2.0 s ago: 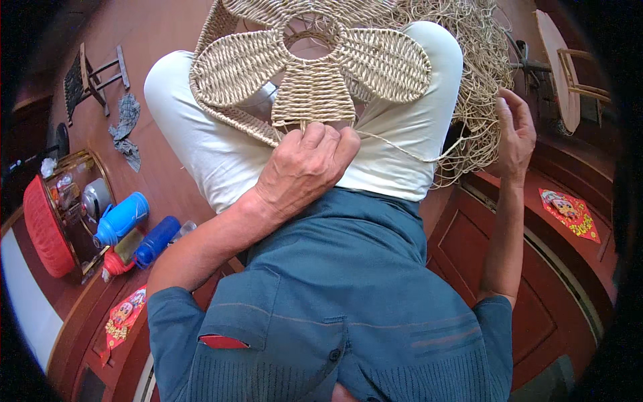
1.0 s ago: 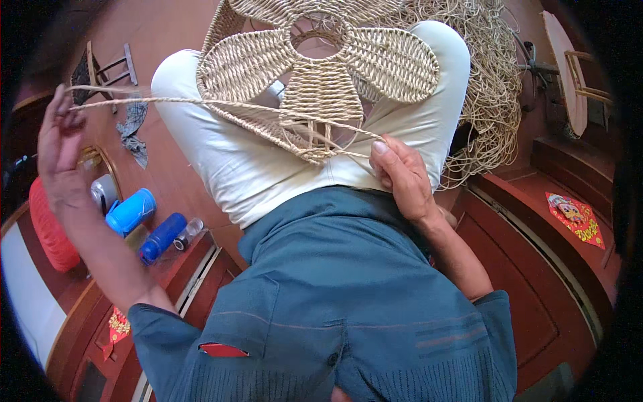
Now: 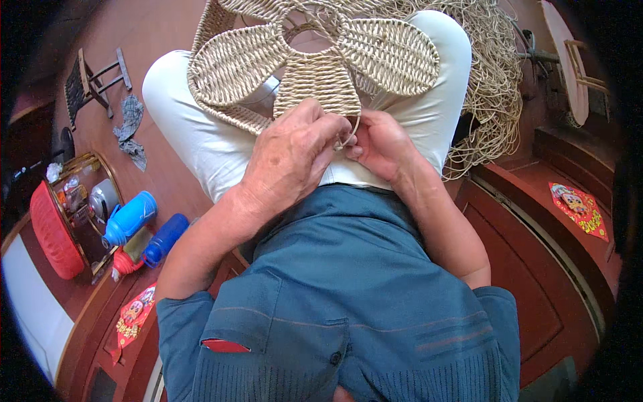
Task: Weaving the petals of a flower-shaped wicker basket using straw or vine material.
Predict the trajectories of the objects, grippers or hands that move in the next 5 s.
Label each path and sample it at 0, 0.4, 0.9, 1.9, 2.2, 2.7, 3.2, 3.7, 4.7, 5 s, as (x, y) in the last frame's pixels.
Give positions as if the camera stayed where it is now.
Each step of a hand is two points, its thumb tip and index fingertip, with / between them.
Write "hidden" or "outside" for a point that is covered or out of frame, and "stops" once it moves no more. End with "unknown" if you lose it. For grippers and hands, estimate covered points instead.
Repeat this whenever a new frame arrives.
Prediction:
long straw weaving strand: (342, 60) (332, 46) (319, 122) (327, 83) (334, 83) (334, 85) (325, 127) (225, 148) (182, 164) (265, 152)
left hand: (330, 142)/(343, 130) (331, 146)/(333, 136) (285, 158)/(277, 154) (302, 137)/(299, 90) (308, 134)/(300, 85) (304, 137)/(302, 86) (301, 143)/(291, 123) (146, 158)/(150, 156) (66, 207)/(66, 211) (249, 173)/(245, 152)
right hand: (350, 107)/(329, 110) (337, 86)/(309, 91) (327, 144)/(320, 127) (321, 136)/(322, 111) (317, 137)/(314, 125) (319, 135)/(312, 127) (319, 138)/(314, 119) (330, 149)/(364, 124) (296, 147)/(304, 144) (296, 147)/(304, 144)

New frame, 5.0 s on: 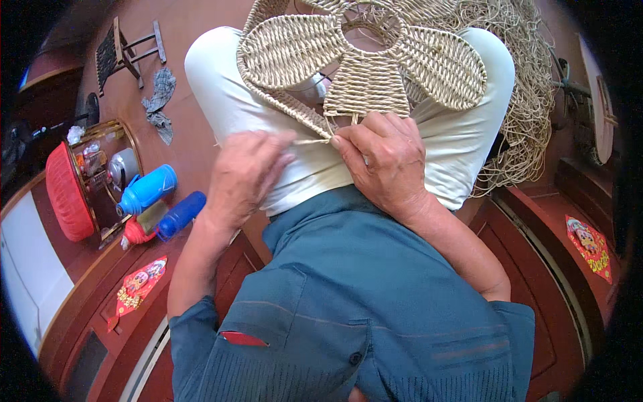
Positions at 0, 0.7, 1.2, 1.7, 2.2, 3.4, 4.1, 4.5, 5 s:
long straw weaving strand: (306, 142) (330, 130) (323, 131) (322, 126) (325, 124) (407, 98) (333, 115) (320, 116) (312, 114)
left hand: (286, 160)/(285, 138) (321, 127)/(322, 123) (322, 134)/(332, 134) (311, 136)/(316, 132) (284, 131)/(293, 114) (350, 145)/(357, 134) (369, 149)/(364, 140) (369, 149)/(364, 139) (373, 149)/(373, 137)
right hand: (339, 141)/(347, 140) (341, 139)/(349, 138) (346, 134)/(348, 131) (350, 133)/(352, 130) (366, 159)/(361, 148) (452, 96)/(432, 100) (390, 145)/(386, 120) (378, 131)/(380, 109) (395, 133)/(397, 115)

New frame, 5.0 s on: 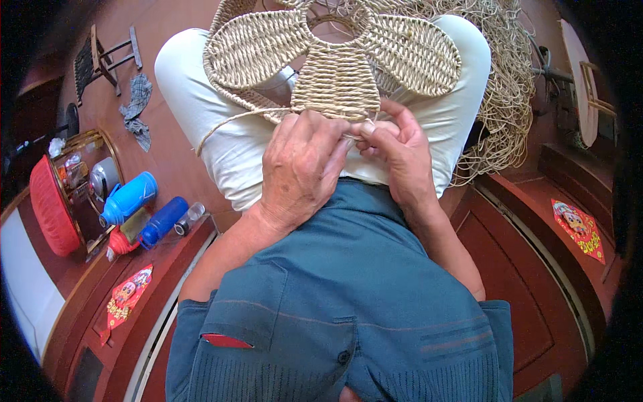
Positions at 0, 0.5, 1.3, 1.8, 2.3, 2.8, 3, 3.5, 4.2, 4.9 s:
long straw weaving strand: (281, 111) (426, 121) (481, 160) (428, 132) (329, 114) outside (358, 137) (359, 133) (333, 105) (347, 85)
left hand: (344, 142)/(343, 129) (372, 140)/(354, 139) (362, 135)/(370, 120) (365, 131)/(371, 113) (175, 63)/(181, 47) (56, 70)/(58, 61) (287, 106)/(293, 95) (345, 134)/(356, 118) (276, 127)/(293, 112) (322, 105)/(345, 74)
right hand: (366, 124)/(369, 106) (496, 141)/(500, 127) (555, 141)/(556, 137) (486, 117)/(498, 105) (363, 140)/(366, 135) (370, 126)/(357, 130) (369, 126)/(355, 126) (369, 137)/(356, 126) (355, 145)/(344, 126) (337, 170)/(334, 125)

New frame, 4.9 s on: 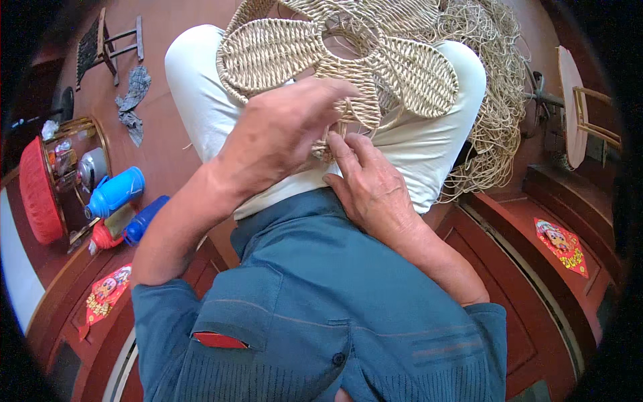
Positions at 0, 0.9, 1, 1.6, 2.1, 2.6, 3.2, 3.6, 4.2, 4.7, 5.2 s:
long straw weaving strand: (354, 100) (340, 127) (329, 130) (203, 136) (214, 115) (280, 119) (295, 132) (285, 110) (288, 138) (187, 97) (372, 42)
left hand: (328, 117)/(353, 90) (306, 134)/(302, 98) (303, 137)/(301, 110) (93, 126)/(93, 137) (123, 114)/(120, 104) (274, 114)/(265, 111) (284, 136)/(296, 133) (263, 124)/(270, 110) (288, 196)/(275, 183) (26, 124)/(35, 120) (320, 140)/(327, 128)
right hand: (332, 180)/(334, 137) (330, 159)/(328, 138) (330, 158)/(328, 138) (313, 143)/(315, 133) (307, 137)/(318, 140) (311, 135)/(321, 143) (316, 136)/(320, 133) (319, 140)/(321, 134) (307, 161)/(309, 152) (381, 122)/(374, 152) (400, 115)/(386, 140)

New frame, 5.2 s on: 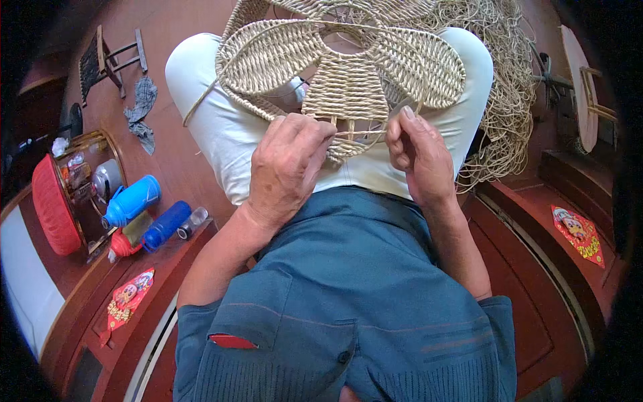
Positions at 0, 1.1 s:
long straw weaving strand: (372, 35) (343, 51)
left hand: (328, 140)/(333, 127) (351, 159)/(345, 140)
right hand: (407, 108)/(395, 134) (354, 133)/(352, 113)

